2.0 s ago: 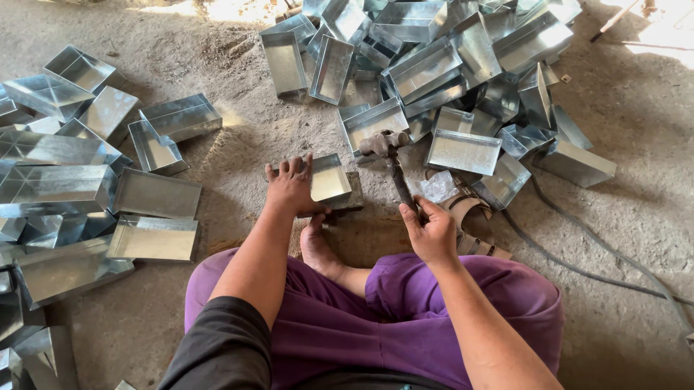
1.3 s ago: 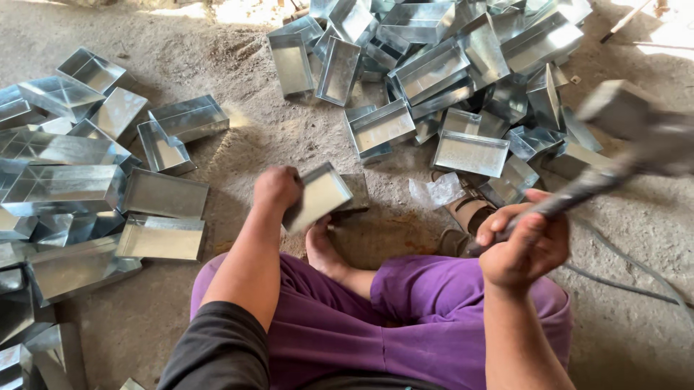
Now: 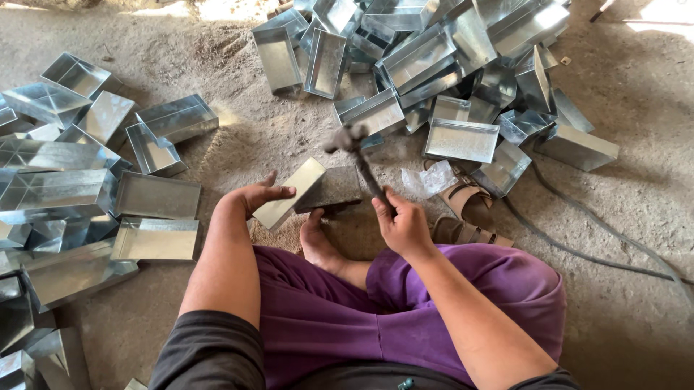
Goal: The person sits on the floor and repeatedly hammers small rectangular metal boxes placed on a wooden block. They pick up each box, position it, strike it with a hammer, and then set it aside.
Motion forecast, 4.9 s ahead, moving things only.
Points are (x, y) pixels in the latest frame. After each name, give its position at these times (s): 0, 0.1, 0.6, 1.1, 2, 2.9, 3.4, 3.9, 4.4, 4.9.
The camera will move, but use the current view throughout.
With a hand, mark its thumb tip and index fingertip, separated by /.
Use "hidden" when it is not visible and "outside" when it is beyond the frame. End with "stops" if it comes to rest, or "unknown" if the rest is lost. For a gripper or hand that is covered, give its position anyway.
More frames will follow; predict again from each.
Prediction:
ball-peen hammer: (363, 167) (356, 180) (377, 157) (362, 169) (410, 144) (467, 116) (317, 138) (407, 161) (369, 169) (369, 178)
small rectangular metal box: (290, 194) (291, 192) (297, 179) (298, 181) (288, 178) (326, 175) (326, 177) (294, 183) (295, 188) (300, 185)
left hand: (292, 193)/(271, 172) (295, 193)/(273, 168) (305, 211)/(288, 146) (319, 197)/(289, 150) (284, 167)/(289, 161) (305, 168)/(301, 156) (305, 173)/(302, 161) (302, 175)/(309, 168) (302, 172)/(306, 166) (309, 217)/(299, 157)
right hand: (374, 202)/(378, 190) (372, 203)/(377, 195) (382, 196)/(384, 186) (374, 202)/(378, 200) (408, 192)/(415, 173) (431, 187)/(431, 163) (346, 180)/(348, 159) (400, 206)/(403, 188) (382, 204)/(387, 201) (382, 209)/(387, 200)

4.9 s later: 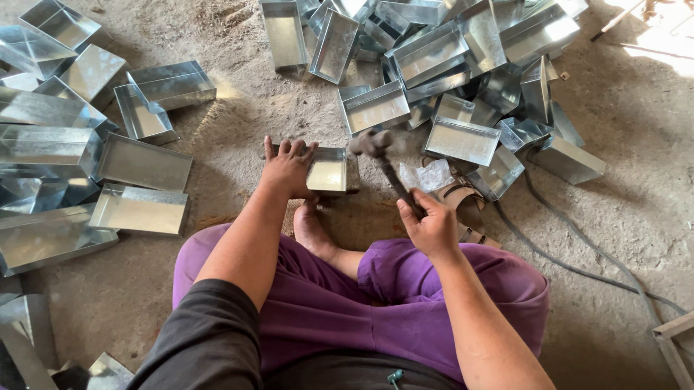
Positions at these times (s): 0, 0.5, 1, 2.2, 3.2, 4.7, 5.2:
ball-peen hammer: (388, 170) (368, 185) (570, 160) (390, 165) (405, 151) (388, 132) (411, 146)
small rectangular metal box: (311, 169) (307, 168) (297, 183) (307, 166) (331, 154) (332, 160) (321, 167)
left hand: (317, 202)/(313, 140) (314, 200)/(303, 138) (304, 175)/(291, 172) (312, 197)/(304, 136) (332, 193)/(308, 131) (329, 198)/(311, 135) (328, 200)/(312, 139)
right hand: (399, 203)/(402, 194) (383, 211)/(389, 200) (495, 207)/(496, 184) (398, 197)/(403, 186) (411, 191)/(413, 185) (395, 179)/(402, 162) (411, 191)/(411, 181)

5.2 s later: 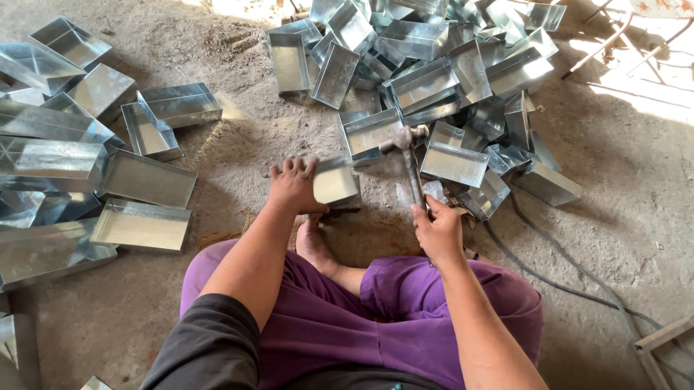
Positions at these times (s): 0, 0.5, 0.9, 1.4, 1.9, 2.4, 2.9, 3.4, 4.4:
ball-peen hammer: (411, 165) (403, 169) (516, 98) (342, 144) (360, 145) (365, 149) (354, 169) (413, 177) (374, 195)
small rectangular metal box: (322, 183) (323, 188) (345, 173) (337, 181) (339, 181) (339, 180) (338, 180) (343, 179) (302, 188)
left hand: (329, 215)/(313, 155) (314, 166)/(313, 165) (325, 174)/(320, 156) (331, 179)/(325, 157) (331, 180)/(327, 159) (330, 181)/(325, 159) (329, 179)/(322, 156) (322, 176)/(318, 158) (289, 175)/(280, 174)
right hand: (411, 207)/(410, 198) (410, 214)/(411, 199) (488, 179)/(495, 158) (370, 183)/(373, 158) (380, 184)/(385, 164) (382, 195)/(387, 171) (379, 205)/(380, 181) (411, 219)/(410, 210) (385, 222)/(390, 215)

